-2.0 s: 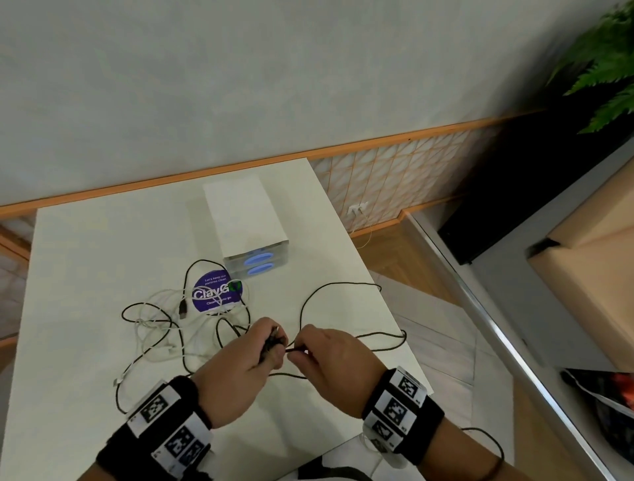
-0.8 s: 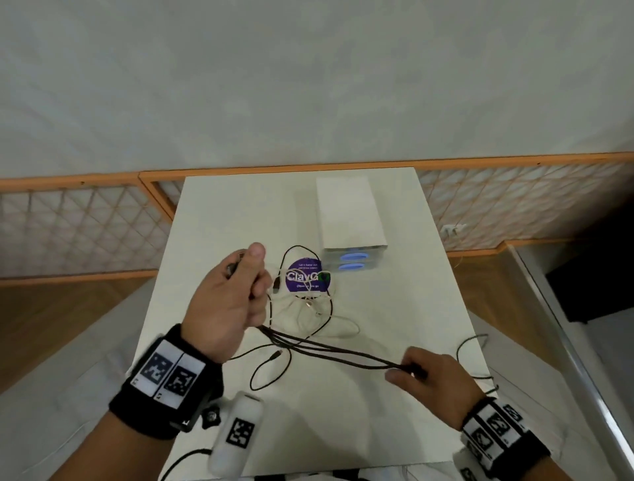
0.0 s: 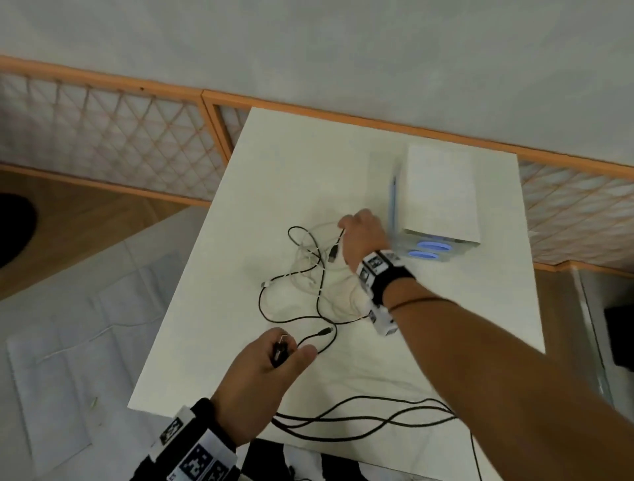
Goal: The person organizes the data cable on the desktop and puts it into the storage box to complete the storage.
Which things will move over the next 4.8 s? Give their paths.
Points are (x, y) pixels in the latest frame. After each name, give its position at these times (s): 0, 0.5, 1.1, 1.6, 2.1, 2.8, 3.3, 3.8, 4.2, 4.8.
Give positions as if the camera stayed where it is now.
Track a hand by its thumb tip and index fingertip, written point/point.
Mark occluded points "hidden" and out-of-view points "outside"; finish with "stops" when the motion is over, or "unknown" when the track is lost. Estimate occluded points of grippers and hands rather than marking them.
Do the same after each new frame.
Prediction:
bundle of black cables: (337, 420) (316, 405) (338, 357) (411, 377) outside (331, 386) (333, 346) (365, 374) (378, 467) (357, 401)
thin black USB cable: (319, 293) (307, 298) (383, 226) (397, 267) (362, 366) (373, 316) (357, 277) (359, 210) (396, 256) (420, 221)
white USB cable: (327, 273) (327, 273) (327, 273) (327, 273) (340, 266) (374, 247) (463, 367) stops
left hand: (311, 345)/(285, 365) (276, 326)/(260, 353) (312, 241)/(324, 248) (409, 158)/(423, 207) unknown
right hand: (353, 242)/(343, 227) (351, 240)/(346, 236) (395, 235)/(392, 244) (415, 295)/(402, 304) (371, 298)/(380, 271) (387, 203)/(396, 225) (385, 210)/(397, 212) (395, 206)/(389, 203) (398, 260)/(396, 278) (469, 84)/(452, 156)

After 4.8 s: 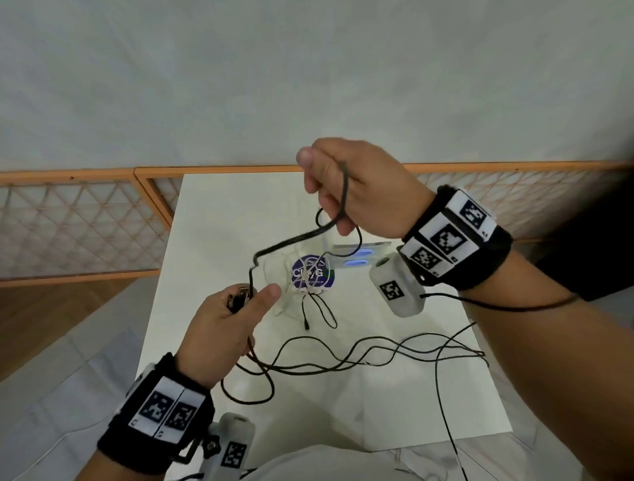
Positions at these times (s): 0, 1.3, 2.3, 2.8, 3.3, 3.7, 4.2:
bundle of black cables: (307, 367) (290, 308) (290, 305) (293, 312) (290, 329) (295, 340) (312, 348)
thin black USB cable: (317, 231) (282, 202) (270, 208) (273, 224) (247, 222) (267, 238) (308, 267)
left hand: (276, 284)/(245, 318) (279, 223)/(267, 253) (254, 216)/(257, 225) (272, 217)/(279, 232) (254, 226)/(268, 242) (280, 239)/(295, 257) (265, 233)/(287, 247)
right hand: (306, 152)/(316, 188) (286, 272)/(301, 287) (322, 204)/(329, 218) (298, 272)/(301, 286) (323, 289)/(313, 262) (296, 274)/(305, 295) (417, 260)/(411, 284)

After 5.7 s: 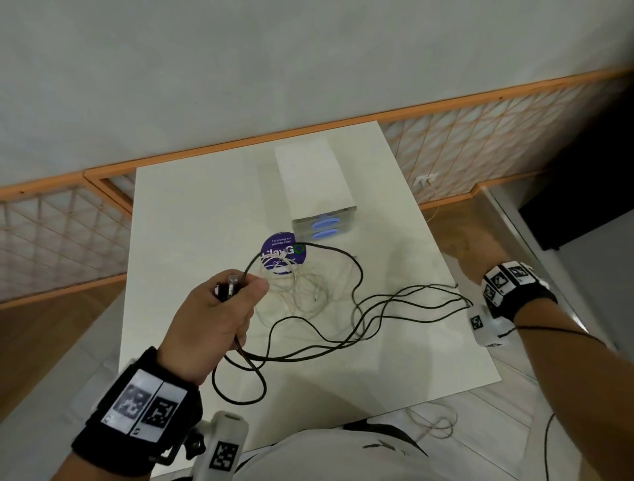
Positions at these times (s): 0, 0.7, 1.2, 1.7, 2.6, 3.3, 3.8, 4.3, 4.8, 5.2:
bundle of black cables: (302, 352) (265, 343) (233, 331) (229, 316) (239, 312) (229, 325) (235, 324) (279, 309) (296, 297) (284, 334)
thin black USB cable: (352, 263) (318, 297) hidden hidden hidden hidden hidden hidden hidden hidden
left hand: (262, 283)/(259, 294) (222, 252)/(210, 284) (181, 250)/(199, 278) (180, 240)/(196, 258) (209, 252)/(221, 277) (206, 272)/(208, 280) (175, 243)/(197, 269) (164, 228)/(183, 244) (139, 202)/(158, 220) (191, 243)/(199, 259)
right hand: (462, 246)/(460, 235) (353, 261)/(379, 279) (212, 354)/(221, 307) (245, 334)/(254, 338) (245, 300)/(251, 325) (225, 334)/(235, 336) (249, 336)/(266, 347) (361, 306)/(382, 311) (443, 312)/(453, 312) (364, 272)/(365, 281)

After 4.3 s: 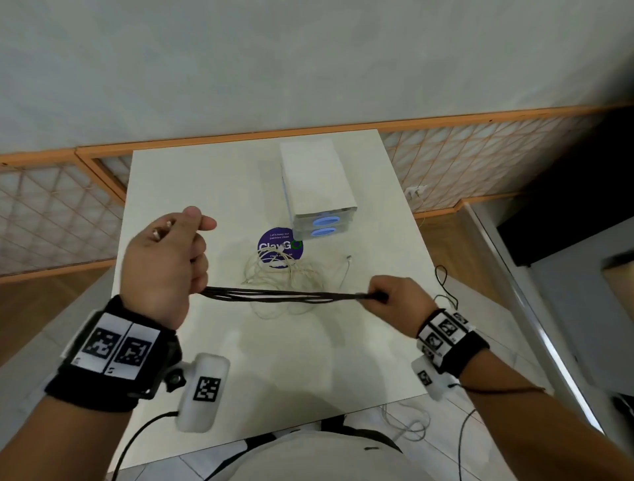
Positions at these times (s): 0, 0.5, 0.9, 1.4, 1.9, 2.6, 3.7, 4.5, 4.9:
bundle of black cables: (287, 296) (300, 286) (294, 318) (282, 330) (284, 314) (233, 274) (274, 310) (216, 266) (251, 294)
thin white cable: (327, 288) (327, 288) (327, 288) (306, 264) (281, 271) (250, 209) (224, 179) (209, 162) (210, 208)
left hand: (186, 205)/(204, 223) (165, 177)/(181, 197) (209, 223)/(216, 239) (231, 241)/(240, 254) (284, 246)/(287, 257) outside/(67, 55) (247, 204)/(252, 202) (102, 88)/(111, 136) (161, 162)/(172, 192)
right hand: (361, 300)/(381, 305) (432, 313)/(441, 313) (362, 270)/(362, 279) (318, 253)/(316, 268) (285, 269)/(282, 279) (340, 290)/(342, 295) (255, 218)/(254, 229) (303, 241)/(312, 255) (352, 143)/(335, 167)

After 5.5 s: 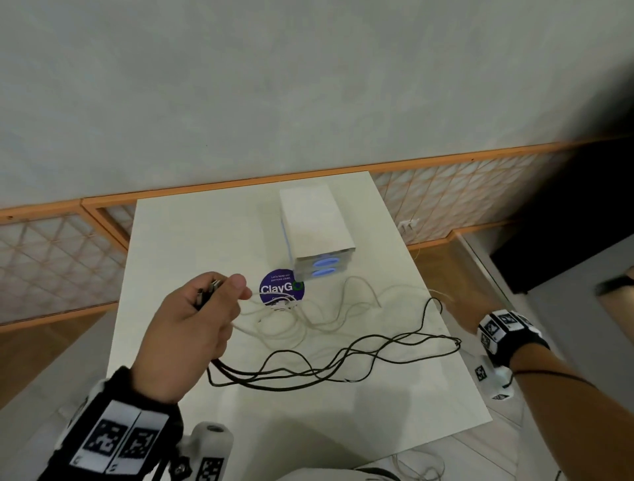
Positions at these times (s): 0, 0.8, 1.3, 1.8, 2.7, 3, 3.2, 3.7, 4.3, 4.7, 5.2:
bundle of black cables: (312, 372) (238, 382) (259, 390) (253, 401) (276, 374) (275, 378) (245, 389) (224, 403) (247, 362) (257, 337) (247, 387)
thin white cable: (381, 296) (370, 286) (353, 290) (343, 289) (362, 298) (370, 302) (376, 305) (372, 305) (364, 304) (358, 303) (351, 302)
off-white cable: (347, 298) (347, 298) (347, 298) (342, 292) (250, 321) (255, 331) (228, 343) (216, 380) (213, 348) (240, 330) (196, 383)
left hand: (236, 278)/(245, 301) (219, 300)/(231, 333) (206, 316)/(216, 333) (213, 335)/(217, 354) (255, 325)/(251, 311) (255, 300)/(253, 297) (221, 310)/(228, 286) (184, 319)/(192, 313) (145, 302)/(158, 308) (156, 288)/(163, 293) (160, 296)/(168, 299)
right hand: (442, 297)/(448, 309) (236, 380)/(251, 391) (263, 324)/(259, 338) (281, 304)/(284, 301) (260, 312)/(261, 311) (244, 299)/(241, 276) (222, 359)/(228, 364) (239, 415)/(256, 414) (342, 310)/(343, 315) (325, 256)/(321, 250) (340, 363)/(315, 350)

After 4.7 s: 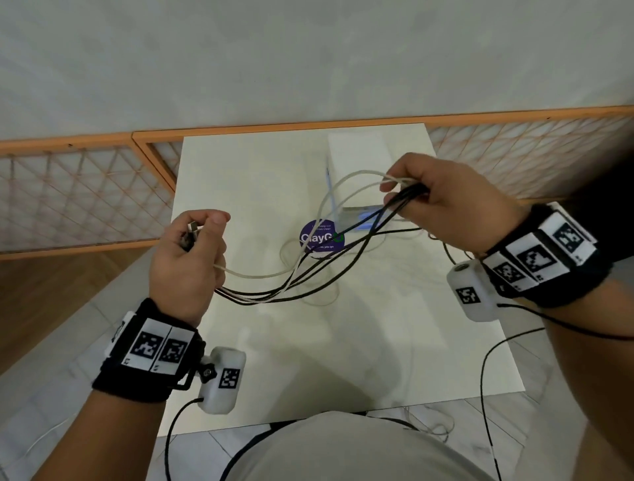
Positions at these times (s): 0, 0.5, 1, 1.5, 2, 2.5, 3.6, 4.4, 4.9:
bundle of black cables: (312, 273) (300, 318) (291, 343) (309, 342) (339, 333) (372, 325) (354, 315) (369, 326) (372, 326)
off-white cable: (297, 263) (259, 304) (266, 337) (260, 347) (282, 340) hidden (286, 311) hidden hidden
white USB cable: (312, 276) (312, 276) (296, 263) (313, 259) (427, 185) (389, 264) (387, 275) (460, 265) (453, 224)
left hand: (217, 214)/(223, 219) (221, 221)/(228, 225) (255, 284)/(262, 288) (247, 300)/(253, 302) (269, 309)/(269, 312) (351, 290)/(348, 246) (252, 261)/(248, 269) (336, 278)/(335, 282) (310, 298)/(299, 307)
right hand: (391, 198)/(387, 191) (384, 312)/(357, 297) (308, 275)/(303, 258) (328, 238)/(335, 238) (476, 110)/(479, 109) (416, 245)/(406, 246) (551, 276)/(539, 282) (387, 286)/(381, 248) (627, 149)/(610, 175)

